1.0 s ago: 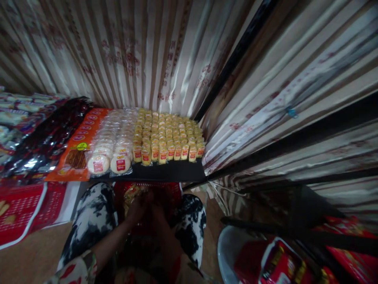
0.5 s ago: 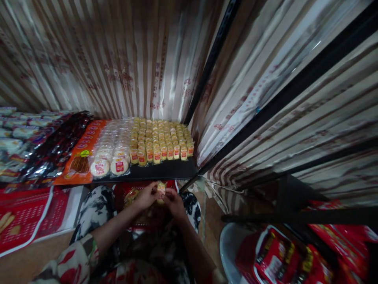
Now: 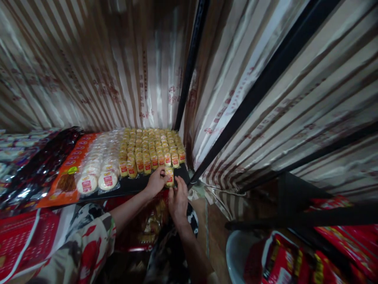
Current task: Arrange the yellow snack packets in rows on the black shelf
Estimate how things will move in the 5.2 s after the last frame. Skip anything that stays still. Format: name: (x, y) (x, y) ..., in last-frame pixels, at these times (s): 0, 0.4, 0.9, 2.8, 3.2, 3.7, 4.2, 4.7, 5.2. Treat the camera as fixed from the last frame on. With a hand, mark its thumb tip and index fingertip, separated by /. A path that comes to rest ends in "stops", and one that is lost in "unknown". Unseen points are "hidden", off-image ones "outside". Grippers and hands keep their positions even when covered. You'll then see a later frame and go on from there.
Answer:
yellow snack packet with red label: (169, 176) (183, 161) stops
yellow snack packet with red label: hidden hidden hidden hidden hidden hidden (147, 205) (162, 185) (176, 163)
left hand: (169, 176)/(169, 172) (182, 164)/(181, 161) (182, 162)/(183, 160) unknown
right hand: (174, 189)/(175, 177) (179, 181)/(183, 167) (181, 176)/(184, 164) (136, 211)/(136, 209) unknown

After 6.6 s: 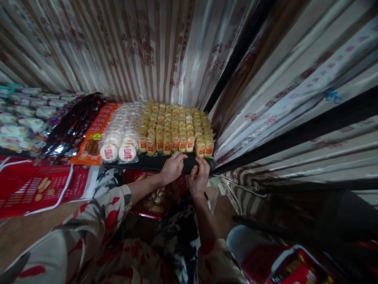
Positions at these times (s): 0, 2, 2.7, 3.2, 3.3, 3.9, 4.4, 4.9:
yellow snack packet with red label: hidden (153, 188) (173, 174) (190, 148) (191, 147) stops
right hand: (196, 168)/(194, 159) (155, 191)/(158, 180) (176, 175)/(179, 162) (196, 159)/(196, 150) (196, 160)/(196, 150) (193, 164)/(192, 152) (193, 163)/(192, 151) (191, 159)/(191, 149)

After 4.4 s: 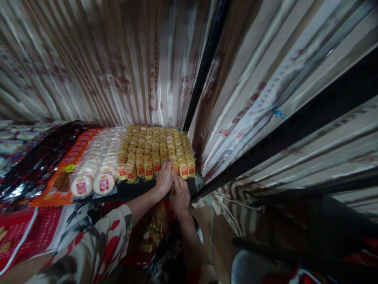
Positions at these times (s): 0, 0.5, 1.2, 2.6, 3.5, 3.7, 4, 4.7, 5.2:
left hand: (172, 170)/(174, 162) (172, 175)/(174, 167) (173, 172)/(175, 166) (174, 176)/(174, 167) (185, 174)/(188, 162) (186, 172)/(188, 160) (186, 161)/(186, 152) (180, 177)/(181, 167) (178, 180)/(181, 172)
right hand: (176, 186)/(174, 172) (173, 182)/(172, 171) (173, 180)/(172, 171) (178, 178)/(180, 168) stops

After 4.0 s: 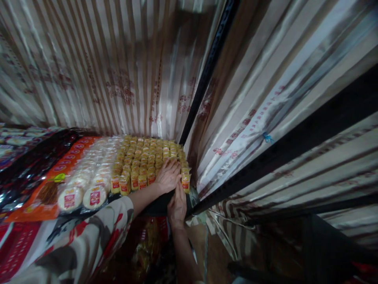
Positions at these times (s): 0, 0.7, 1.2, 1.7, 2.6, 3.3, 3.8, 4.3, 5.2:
left hand: (181, 175)/(182, 166) (175, 191)/(177, 181) (172, 195)/(176, 187) (130, 216)/(141, 206) (121, 206)/(127, 196) (124, 197)/(129, 185) (123, 197)/(127, 184) stops
right hand: (176, 196)/(177, 182) (175, 193)/(175, 182) (175, 194)/(175, 182) (173, 195)/(173, 184) (130, 185)/(132, 177) (115, 164)/(121, 154) (117, 153)/(125, 146) (120, 147)/(128, 141) (124, 140)/(130, 136)

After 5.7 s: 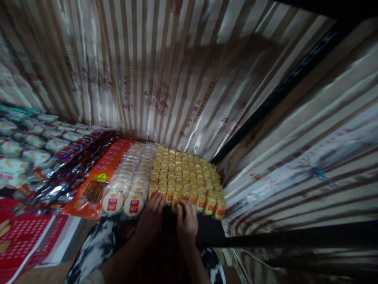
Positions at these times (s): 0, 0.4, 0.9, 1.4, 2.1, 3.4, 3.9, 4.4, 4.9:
left hand: (159, 213)/(165, 199) (157, 212)/(164, 199) (158, 214)/(167, 203) (170, 220)/(174, 208) (168, 215)/(172, 206) (169, 212)/(174, 199) (169, 213)/(173, 201) (168, 214)/(174, 202) (183, 220)/(184, 209)
right hand: (180, 204)/(178, 198) (176, 210)/(171, 200) (172, 204)/(171, 199) (179, 210)/(172, 202) (168, 183)/(169, 174) (164, 161)/(171, 156) (163, 158)/(169, 153) (194, 195)/(191, 184) (191, 219)/(187, 206)

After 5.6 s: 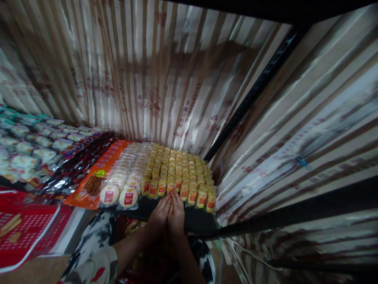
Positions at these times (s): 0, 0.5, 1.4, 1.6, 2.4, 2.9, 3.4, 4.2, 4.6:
left hand: (171, 210)/(174, 199) (173, 207)/(174, 195) (169, 206)/(173, 192) (170, 205)/(173, 191) (170, 205)/(174, 191) (169, 206)/(174, 193) (175, 206)/(177, 194) (183, 200)/(184, 188) (183, 199)/(184, 188)
right hand: (174, 203)/(171, 192) (176, 193)/(173, 181) (169, 167)/(169, 164) (170, 162)/(173, 157) (168, 155)/(171, 152) (178, 161)/(177, 156) (187, 202)/(184, 194) (182, 175)/(182, 170) (176, 169)/(177, 165)

